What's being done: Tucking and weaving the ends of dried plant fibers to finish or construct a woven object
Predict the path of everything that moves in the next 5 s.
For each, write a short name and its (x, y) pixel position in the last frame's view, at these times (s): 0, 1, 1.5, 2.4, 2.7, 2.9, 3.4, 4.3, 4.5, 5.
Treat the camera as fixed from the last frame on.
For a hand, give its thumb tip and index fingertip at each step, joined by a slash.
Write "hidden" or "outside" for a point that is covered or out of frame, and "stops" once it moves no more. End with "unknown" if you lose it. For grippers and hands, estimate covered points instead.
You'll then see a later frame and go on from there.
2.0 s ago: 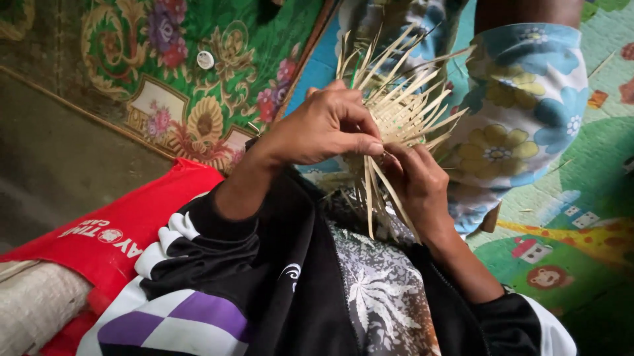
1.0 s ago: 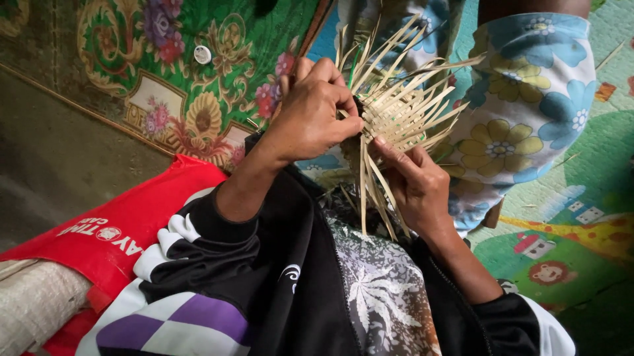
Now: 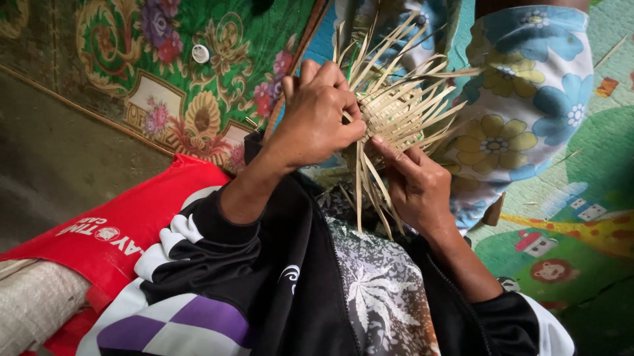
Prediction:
left hand: (356, 119)/(351, 123) (360, 119)/(357, 126) (371, 115)/(366, 111) (368, 117)/(367, 122) (375, 127)/(365, 127) (372, 129)/(358, 128) (381, 133)/(368, 133) (383, 146)/(367, 129) (386, 145)/(379, 144) (396, 144)/(390, 147)
right hand: (393, 171)/(375, 143) (383, 170)/(416, 124) (385, 171)/(424, 110) (371, 168)/(420, 109) (373, 165)/(420, 108) (370, 166)/(420, 108) (370, 163)/(422, 110) (375, 167)/(423, 111) (397, 156)/(439, 114) (414, 133)/(411, 136)

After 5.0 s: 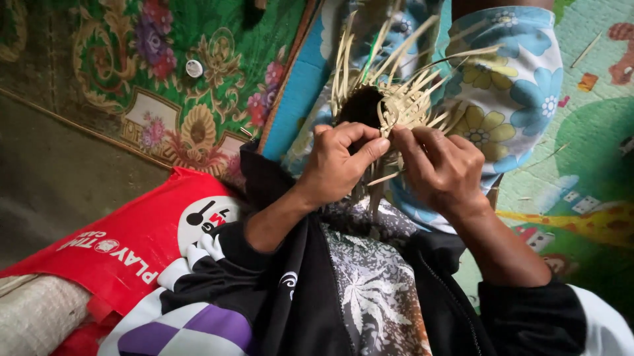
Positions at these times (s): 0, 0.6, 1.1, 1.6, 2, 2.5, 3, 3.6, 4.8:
small woven straw basket: (388, 113) (386, 106) (376, 105) (378, 104) (376, 103) (378, 103) stops
left hand: (387, 143)/(382, 147) (376, 122)/(376, 127) (377, 114)/(376, 117) (374, 116)/(369, 129) (372, 112)/(363, 130) (364, 104)/(360, 131) (369, 138)/(381, 121) (370, 100)/(366, 127) (373, 109)/(373, 135)
right hand: (404, 131)/(401, 134) (400, 165)/(402, 171) (438, 154)/(397, 130) (366, 158)/(376, 179) (368, 174)/(380, 194) (374, 196)/(388, 219) (373, 160)/(380, 159) (398, 153)/(385, 150) (410, 160)/(396, 144)

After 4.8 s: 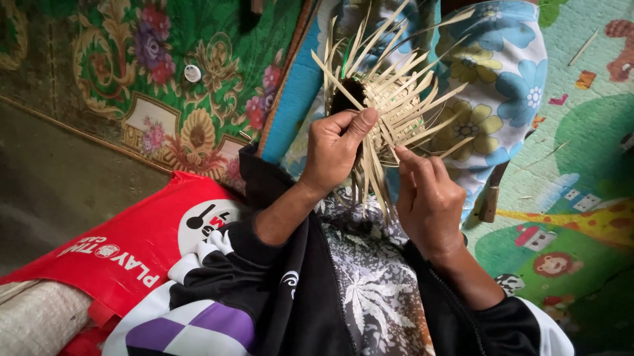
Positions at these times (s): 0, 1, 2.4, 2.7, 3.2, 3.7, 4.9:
small woven straw basket: (381, 109) (383, 110) (374, 102) (371, 96) (392, 126) (393, 128) (389, 122)
knife with wooden handle: (491, 197) (491, 197) hidden (486, 204) (588, 146) (435, 109) (480, 201)
left hand: (372, 114)/(373, 139) (382, 121)/(379, 141) (361, 105)/(360, 105) (359, 99)/(361, 85) (392, 122)/(392, 113) (415, 135)/(419, 141) (383, 137)/(386, 132)
right hand: (409, 164)/(395, 148) (404, 167)/(387, 148) (506, 145)/(518, 142) (513, 170)/(532, 161) (584, 137)/(578, 137) (431, 115)/(421, 146) (494, 151)/(497, 161)

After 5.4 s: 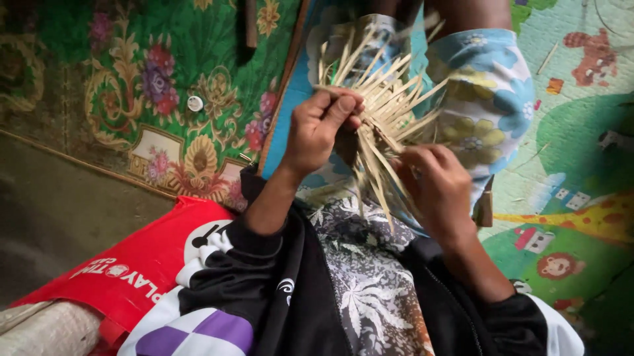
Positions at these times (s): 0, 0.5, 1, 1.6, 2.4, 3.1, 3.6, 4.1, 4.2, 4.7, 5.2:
left hand: (351, 97)/(362, 98) (348, 103)/(360, 104) (368, 142)/(377, 140) (356, 138)/(349, 134) (344, 132)/(338, 136) (341, 129)/(334, 136) (339, 127)/(333, 137) (344, 133)/(339, 135) (349, 136)/(340, 135) (357, 134)/(350, 129) (354, 131)/(346, 129)
right hand: (395, 160)/(401, 159) (385, 154)/(389, 151) (380, 157)/(381, 151) (381, 156)/(400, 119) (377, 164)/(400, 112) (379, 162)/(400, 112) (378, 163)/(399, 112) (382, 162)/(399, 115) stops

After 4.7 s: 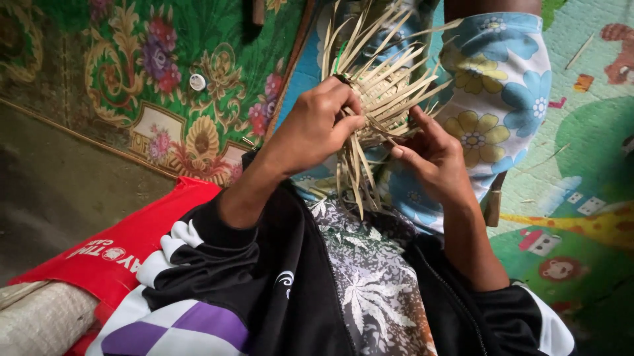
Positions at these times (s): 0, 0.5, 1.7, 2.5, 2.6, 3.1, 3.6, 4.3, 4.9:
left hand: (364, 123)/(356, 117) (361, 120)/(352, 117) (378, 125)/(375, 140) (375, 123)/(369, 132) (374, 116)/(370, 125) (367, 110)/(358, 132) (353, 126)/(363, 123) (376, 138)/(380, 129) (370, 120)/(360, 138)
right hand: (387, 152)/(407, 103) (388, 151)/(404, 105) (390, 145)/(385, 146) (376, 156)/(380, 164) (376, 162)/(379, 169) (379, 172)/(381, 180) (405, 159)/(409, 139) (390, 157)/(379, 139) (383, 159)/(372, 143)

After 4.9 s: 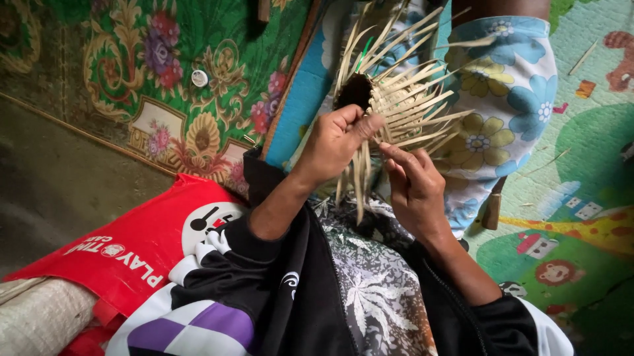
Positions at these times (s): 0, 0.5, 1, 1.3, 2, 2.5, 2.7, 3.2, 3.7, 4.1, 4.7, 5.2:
small woven straw basket: (382, 107) (384, 110) (389, 115) (390, 118) (390, 117) (390, 122) (389, 122) (391, 125) (394, 121) stops
left hand: (378, 121)/(367, 139) (376, 103)/(360, 147) (386, 125)/(374, 141) (390, 132)/(382, 144) (388, 130)/(380, 146) (381, 126)/(373, 148) (382, 126)/(373, 151) (391, 126)/(382, 148) (394, 144)/(386, 150) (384, 133)/(381, 133) (389, 146)/(400, 139) (386, 137)/(380, 135)
right hand: (390, 160)/(379, 144) (404, 166)/(387, 147) (415, 170)/(393, 154) (417, 172)/(395, 158) (411, 174)/(391, 157) (403, 168)/(392, 154) (400, 167)/(391, 155) (398, 169)/(395, 158) (403, 158)/(395, 152) (402, 157)/(404, 167) (392, 155)/(398, 168) (394, 154)/(401, 168)

